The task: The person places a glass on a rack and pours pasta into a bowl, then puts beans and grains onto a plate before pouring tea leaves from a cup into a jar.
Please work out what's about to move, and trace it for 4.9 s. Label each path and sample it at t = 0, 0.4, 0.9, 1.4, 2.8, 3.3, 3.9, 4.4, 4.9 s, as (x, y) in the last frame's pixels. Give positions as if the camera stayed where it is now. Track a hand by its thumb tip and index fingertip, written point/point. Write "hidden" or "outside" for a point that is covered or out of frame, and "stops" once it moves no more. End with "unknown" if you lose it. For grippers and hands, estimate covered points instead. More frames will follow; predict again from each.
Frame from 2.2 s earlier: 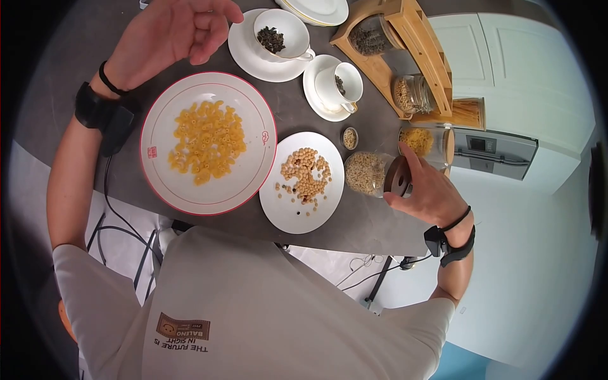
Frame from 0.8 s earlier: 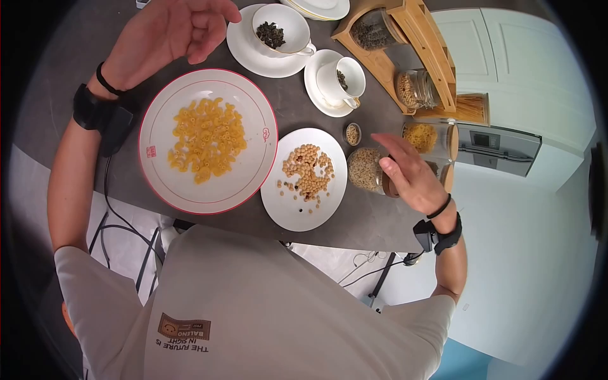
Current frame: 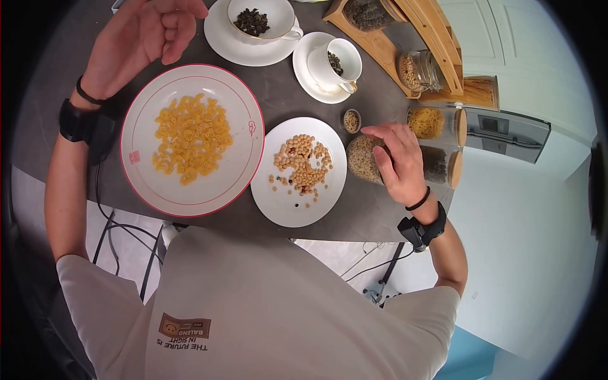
glass jar of grains: (365, 159) (365, 159) (365, 159) (365, 159) (365, 159) (365, 159) (375, 157) (405, 145) (404, 117)
left hand: outside/(196, 21) outside/(201, 19) outside/(201, 20) outside/(202, 21) outside/(203, 21) outside/(203, 21) outside/(207, 21) outside/(211, 19) outside/(211, 15)
right hand: (378, 149)/(370, 133) (378, 149)/(370, 133) (378, 149)/(371, 134) (380, 147)/(372, 134) (378, 149)/(371, 136) (378, 149)/(372, 137) (387, 149)/(379, 137) (406, 127)/(400, 122) (426, 73)/(420, 65)

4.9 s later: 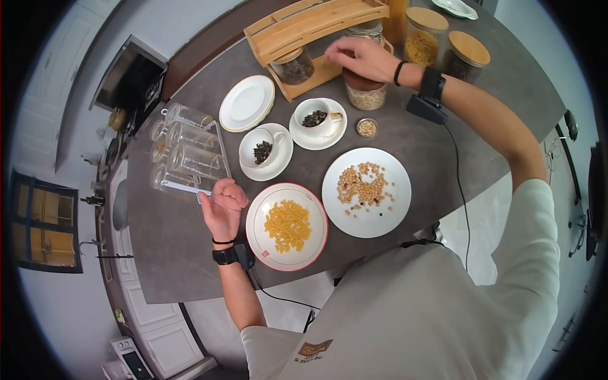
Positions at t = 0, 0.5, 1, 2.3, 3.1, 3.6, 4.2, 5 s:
glass jar of grains: (366, 93) (366, 94) (355, 85) (329, 59) stops
dark brown wooden lid: (362, 78) (366, 72) (353, 67) (326, 44) (321, 44) (327, 42) stops
right hand: (335, 57)/(332, 55) (372, 101)/(379, 63) (353, 98)/(356, 61) (340, 54)/(348, 42) (331, 49)/(328, 39) (356, 58)/(357, 60) (376, 91)/(400, 100) (374, 95)/(397, 101)

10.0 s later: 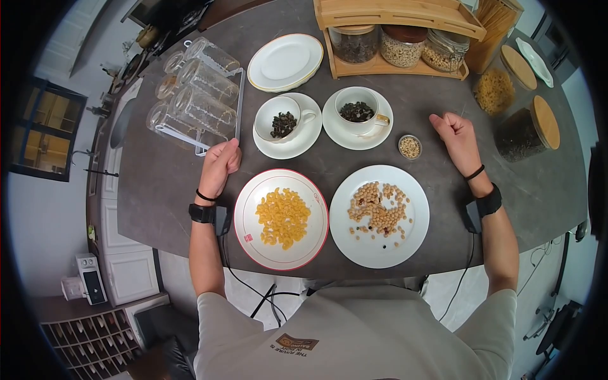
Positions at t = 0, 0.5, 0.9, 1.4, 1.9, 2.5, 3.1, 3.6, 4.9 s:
glass jar of grains: (402, 48) (402, 48) (402, 48) (402, 48) (395, 47) (398, 49) (403, 64) (458, 151) hidden
dark brown wooden lid: (405, 32) (405, 32) (405, 32) (405, 32) (402, 32) (401, 28) (411, 38) (478, 135) (473, 177)

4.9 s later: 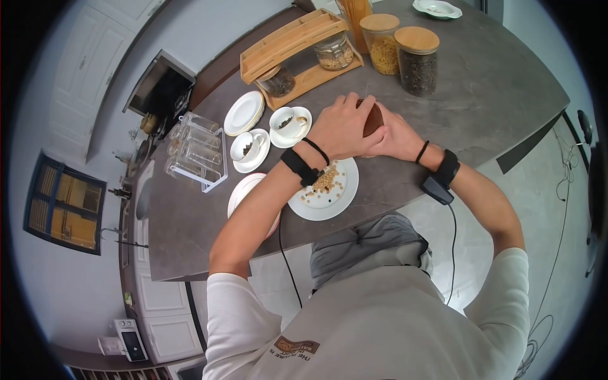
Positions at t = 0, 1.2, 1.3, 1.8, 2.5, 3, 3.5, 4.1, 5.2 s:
glass jar of grains: hidden (373, 136) (374, 137) (368, 135) (359, 130) stops
dark brown wooden lid: (371, 118) (368, 117) (368, 118) (364, 114) (314, 89) (206, 161) (211, 192) (221, 202) (222, 201)
small metal cup: (327, 129) (327, 129) (327, 129) (327, 129) (327, 129) (327, 129) (327, 129) (327, 129) (359, 103)
left hand: (381, 133)/(370, 100) (381, 128)/(372, 99) (381, 127)/(372, 98) (375, 120)/(371, 98) (309, 57)/(331, 74) (189, 144)/(219, 138) (191, 177)/(215, 175) (199, 194)/(210, 188) (202, 192)/(213, 187)
right hand: (362, 149)/(363, 110) (364, 149)/(367, 109) (364, 148)/(366, 107) (363, 151)/(367, 111) (360, 151)/(360, 102) (352, 157)/(356, 101) (363, 101)/(354, 94) (334, 130)/(312, 119) (364, 109)/(340, 98)

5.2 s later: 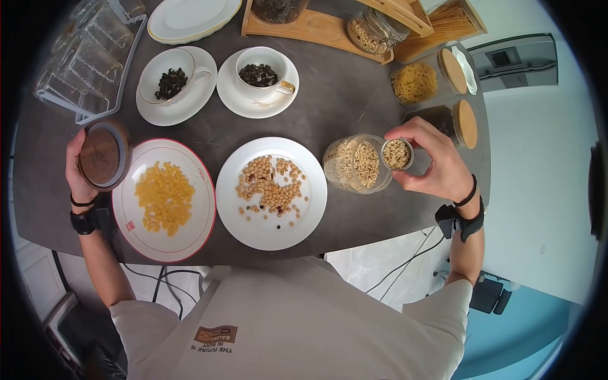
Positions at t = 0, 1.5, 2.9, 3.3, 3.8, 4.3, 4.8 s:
dark brown wooden lid: (104, 156) (105, 153) (275, 195) (403, 164) (399, 168) (371, 164) (369, 164)
small metal cup: (397, 154) (375, 95) (371, 90) stops
left hand: (76, 137)/(94, 128) (76, 136)/(96, 126) (221, 168)/(270, 161) (215, 170)/(240, 182) (88, 119)/(119, 115) (77, 124)/(111, 118) (81, 122)/(114, 117)
right hand: (401, 171)/(391, 138) (370, 104)/(378, 89) (289, 272)/(273, 71) (416, 249)/(388, 70) (394, 205)/(401, 118) (371, 198)/(364, 125) (365, 203)/(364, 126)

